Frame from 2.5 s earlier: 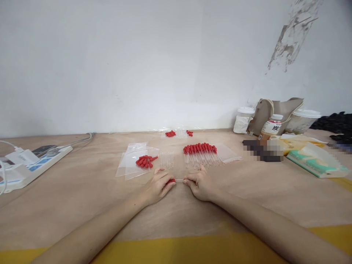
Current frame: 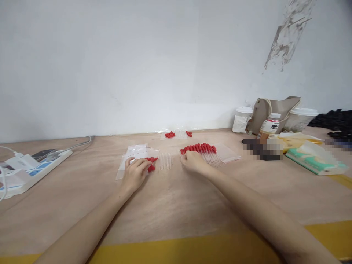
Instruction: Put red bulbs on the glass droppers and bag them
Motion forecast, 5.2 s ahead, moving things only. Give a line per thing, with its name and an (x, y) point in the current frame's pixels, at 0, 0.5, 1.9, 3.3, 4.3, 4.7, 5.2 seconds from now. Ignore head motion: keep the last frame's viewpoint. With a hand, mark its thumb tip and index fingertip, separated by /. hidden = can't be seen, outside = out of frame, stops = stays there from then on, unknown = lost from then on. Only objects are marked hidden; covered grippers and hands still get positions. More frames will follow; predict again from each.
red rubber bulb: (149, 168) (171, 179) (172, 180) (182, 148) hidden hidden hidden
glass dropper tube: (181, 158) (188, 168) (184, 180) (185, 156) hidden hidden hidden
red rubber bulb: hidden hidden hidden hidden hidden (154, 158) (164, 164)
glass dropper tube: hidden hidden hidden hidden hidden (171, 162) (190, 160)
left hand: (148, 165)/(152, 166) (172, 182)/(169, 181) (176, 182)/(177, 185) (151, 165)/(151, 160) (155, 158)/(153, 157) (157, 158)/(155, 160) (165, 165)/(167, 165)
right hand: (183, 158)/(185, 162) (195, 170)/(190, 169) (191, 180)/(187, 184) (187, 156)/(188, 162) (170, 160)/(173, 158) (172, 162)/(175, 159) (192, 160)/(188, 160)

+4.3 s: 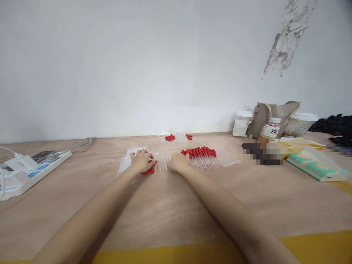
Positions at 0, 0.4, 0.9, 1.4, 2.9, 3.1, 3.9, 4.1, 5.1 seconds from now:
red rubber bulb: hidden (154, 161) (164, 168) (169, 180) (176, 169) (182, 153) hidden hidden hidden
glass dropper tube: hidden (171, 165) (189, 164) (181, 179) (187, 173) (185, 160) hidden hidden hidden
red rubber bulb: hidden hidden hidden hidden hidden hidden hidden (163, 161) (170, 180)
glass dropper tube: hidden hidden hidden hidden hidden hidden hidden (176, 164) (190, 167)
clear plastic zip bag: (139, 170) (139, 170) (139, 170) (139, 170) (139, 170) (139, 170) (151, 168) stops
left hand: (155, 161)/(153, 160) (156, 161)/(154, 163) (164, 169)/(166, 169) (170, 183)/(174, 182) (165, 179)/(162, 163) (154, 169)/(150, 158) (166, 165)/(164, 159) (162, 160)/(162, 159) (170, 182)/(172, 180)
right hand: (170, 163)/(173, 161) (172, 165)/(174, 162) (191, 164)/(188, 164) (189, 180)/(185, 181) (192, 174)/(191, 177) (187, 160)/(188, 167) (180, 160)/(182, 163) (178, 162)/(181, 163) (194, 171)/(188, 168)

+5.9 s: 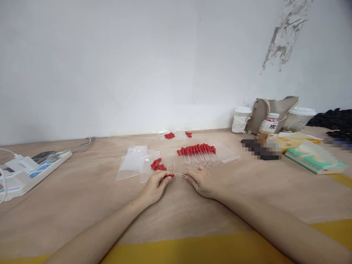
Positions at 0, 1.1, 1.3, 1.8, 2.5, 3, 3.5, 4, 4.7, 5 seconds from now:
red rubber bulb: (169, 176) (170, 181) (169, 184) (171, 181) (187, 146) hidden hidden hidden hidden hidden
glass dropper tube: (181, 175) (181, 180) (181, 182) (180, 181) (193, 153) hidden hidden hidden hidden hidden
red rubber bulb: hidden hidden hidden hidden hidden hidden (150, 156) (157, 154) (168, 182) (168, 181)
left hand: (170, 177)/(174, 177) (174, 182)/(175, 183) (176, 183)/(175, 185) (175, 184)/(176, 185) (158, 169)/(157, 161) (159, 171)/(161, 164) (157, 159)/(155, 160) (163, 154)/(157, 158) (169, 186)/(167, 186) (170, 185)/(166, 179)
right hand: (187, 177)/(183, 176) (188, 179)/(184, 181) (187, 181)/(184, 183) (182, 182)/(181, 185) (193, 154)/(196, 162) (184, 156)/(188, 162) (176, 158)/(179, 155) unknown

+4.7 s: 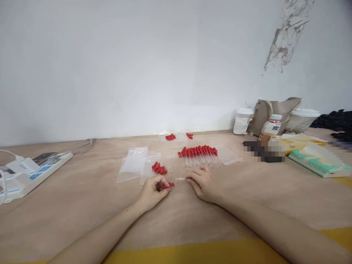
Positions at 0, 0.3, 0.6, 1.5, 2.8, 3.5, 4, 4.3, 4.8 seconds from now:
glass dropper tube: (183, 179) (181, 181) (181, 182) (182, 178) (182, 184) (183, 184) (182, 186) (182, 181) (182, 183)
left hand: (171, 189)/(168, 188) (172, 187)/(167, 181) (172, 185)/(173, 179) (170, 182)/(175, 182) (175, 190)/(174, 188) (175, 189)/(175, 190) (175, 190)/(179, 188) (175, 185)/(176, 181) (175, 187)/(175, 183)
right hand: (190, 179)/(186, 180) (189, 181)/(186, 182) (189, 182)/(185, 183) (191, 176)/(189, 178) (190, 182)/(188, 185) (191, 181)/(186, 184) (186, 185)/(188, 193) (184, 181)/(184, 189) (184, 182)/(184, 189)

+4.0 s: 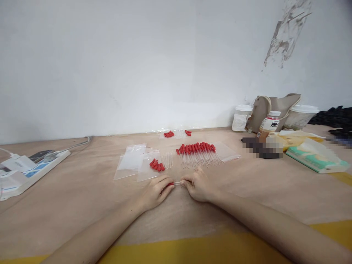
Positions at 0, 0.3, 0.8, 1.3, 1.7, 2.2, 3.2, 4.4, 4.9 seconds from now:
red rubber bulb: (170, 184) (167, 178) (167, 181) (169, 175) (179, 151) hidden hidden hidden hidden
glass dropper tube: (180, 183) (179, 178) (179, 180) (180, 179) (182, 157) hidden hidden hidden hidden
red rubber bulb: hidden hidden hidden hidden hidden hidden (151, 165) (169, 182) (169, 178)
glass dropper tube: hidden hidden hidden hidden hidden hidden (175, 158) (187, 168) (183, 177)
left hand: (173, 186)/(176, 185) (172, 182)/(174, 178) (172, 183)/(173, 180) (167, 178)/(167, 166) (154, 171)/(154, 163) (156, 173)/(156, 166) (152, 166)/(151, 164) (170, 184)/(172, 179) (170, 178)/(173, 182)
right hand: (184, 181)/(186, 190) (182, 178)/(182, 186) (181, 179)/(181, 186) (185, 177)/(185, 181) (180, 154)/(183, 161) (179, 155)/(184, 160) (177, 156)/(178, 159) (195, 171)/(188, 170) (189, 178)/(185, 180)

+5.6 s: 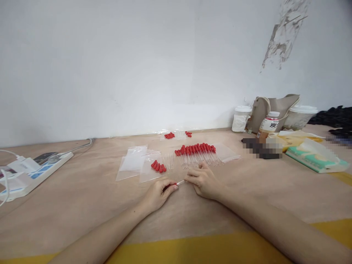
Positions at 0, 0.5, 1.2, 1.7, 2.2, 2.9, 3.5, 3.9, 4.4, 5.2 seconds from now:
red rubber bulb: (173, 186) (174, 186) (179, 150) hidden hidden hidden hidden hidden hidden hidden
glass dropper tube: (182, 181) (183, 186) (183, 158) hidden hidden hidden hidden hidden hidden hidden
red rubber bulb: hidden hidden hidden hidden (166, 167) (167, 169) (162, 166) (167, 176) (169, 179) (170, 185)
glass dropper tube: hidden hidden hidden hidden hidden (171, 165) (182, 187) (182, 181) (181, 179) (181, 183)
left hand: (177, 185)/(179, 190) (177, 187)/(179, 188) (162, 175)/(157, 162) (159, 174)/(155, 163) (155, 169)/(156, 163) (165, 169)/(166, 168) (161, 168)/(164, 165) (169, 178)/(170, 178) (172, 181)/(174, 181) (174, 187)/(175, 187)
right hand: (191, 180)/(185, 182) (186, 185)/(184, 191) (185, 157)/(187, 163) (175, 158)/(180, 162) (167, 170)/(170, 172) (168, 170)/(172, 170) (190, 187)/(193, 181) (187, 181)/(189, 182) (185, 180)/(186, 183) (185, 181)/(186, 185)

